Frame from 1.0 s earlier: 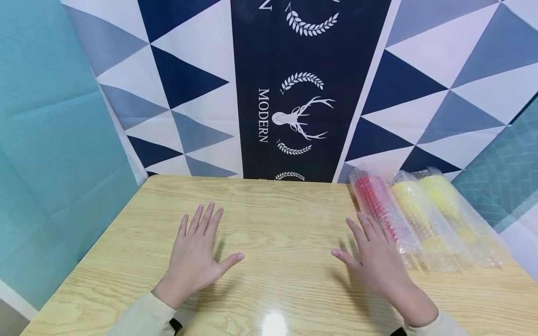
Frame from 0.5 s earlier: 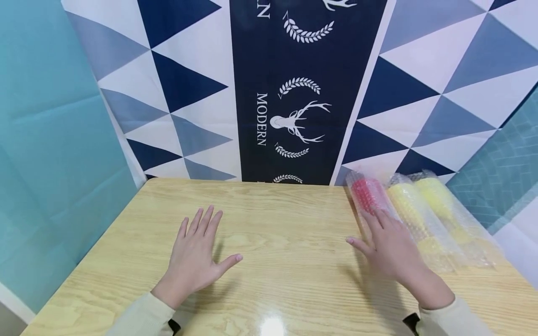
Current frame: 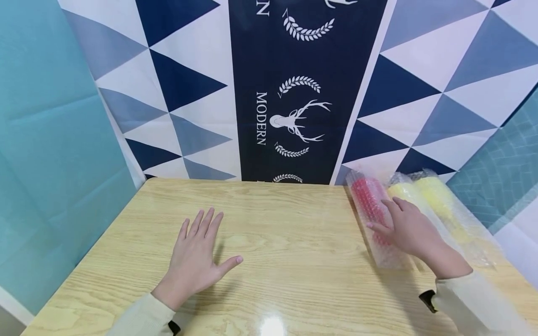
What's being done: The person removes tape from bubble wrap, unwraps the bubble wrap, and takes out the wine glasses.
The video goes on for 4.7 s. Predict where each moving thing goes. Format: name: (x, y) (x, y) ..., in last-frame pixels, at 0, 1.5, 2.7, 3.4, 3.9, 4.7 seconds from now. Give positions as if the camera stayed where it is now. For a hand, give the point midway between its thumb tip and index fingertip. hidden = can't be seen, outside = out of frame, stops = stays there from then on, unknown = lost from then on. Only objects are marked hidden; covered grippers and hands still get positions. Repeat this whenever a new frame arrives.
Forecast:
red plastic wine glass: (372, 205) (370, 210) (350, 217) (331, 222) (326, 225) (305, 228)
clear bubble wrap sheet: (376, 217) (375, 223) (355, 230) (337, 237) (333, 242) (309, 246)
left hand: (239, 235) (235, 223) (243, 216) (251, 212) (258, 212) (270, 214)
right hand: (384, 213) (389, 219) (367, 227) (350, 233) (345, 237) (325, 241)

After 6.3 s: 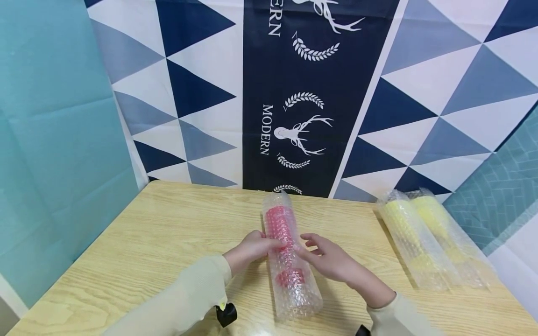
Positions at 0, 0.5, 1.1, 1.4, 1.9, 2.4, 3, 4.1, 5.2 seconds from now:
right hand: (306, 243) (311, 242) (306, 249) (305, 249) (306, 250) (305, 246) (307, 220) (297, 213) (299, 209)

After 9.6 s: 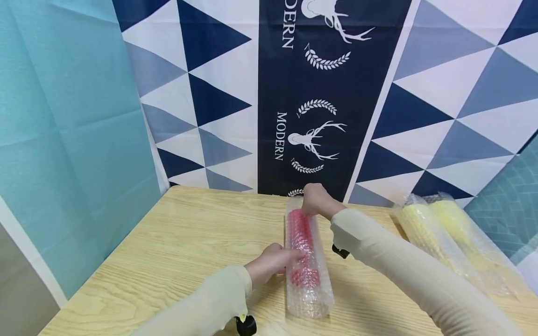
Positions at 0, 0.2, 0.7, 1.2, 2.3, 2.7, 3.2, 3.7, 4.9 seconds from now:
clear bubble wrap sheet: (308, 257) (307, 256) (308, 257) (306, 257) (312, 257) (321, 258) stops
right hand: (317, 208) (319, 206) (320, 207) (322, 206) (340, 205) (353, 214) (361, 223) (351, 229) (327, 285)

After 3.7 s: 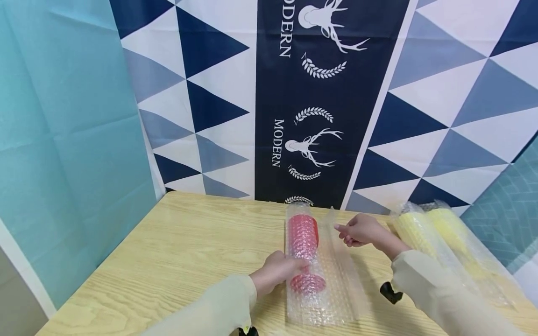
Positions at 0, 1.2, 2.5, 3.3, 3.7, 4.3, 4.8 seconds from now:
red plastic wine glass: (304, 245) (304, 245) (307, 244) (324, 243) stops
left hand: (313, 265) (313, 266) (308, 258) (329, 248) (328, 278) (316, 291) (309, 295)
right hand: (348, 236) (323, 293) (349, 300) stops

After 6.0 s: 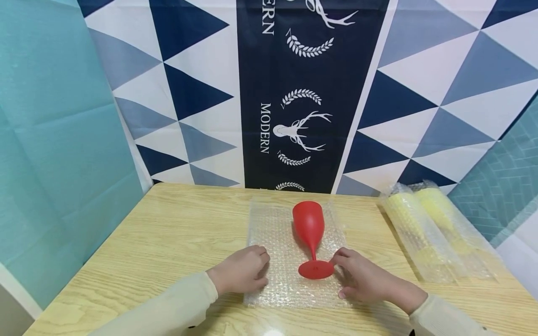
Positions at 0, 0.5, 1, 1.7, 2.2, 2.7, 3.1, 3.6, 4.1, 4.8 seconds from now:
left hand: (273, 274) (260, 270) (252, 267) (252, 266) (257, 264) (276, 245) (295, 216) (315, 206) (318, 202) (322, 208)

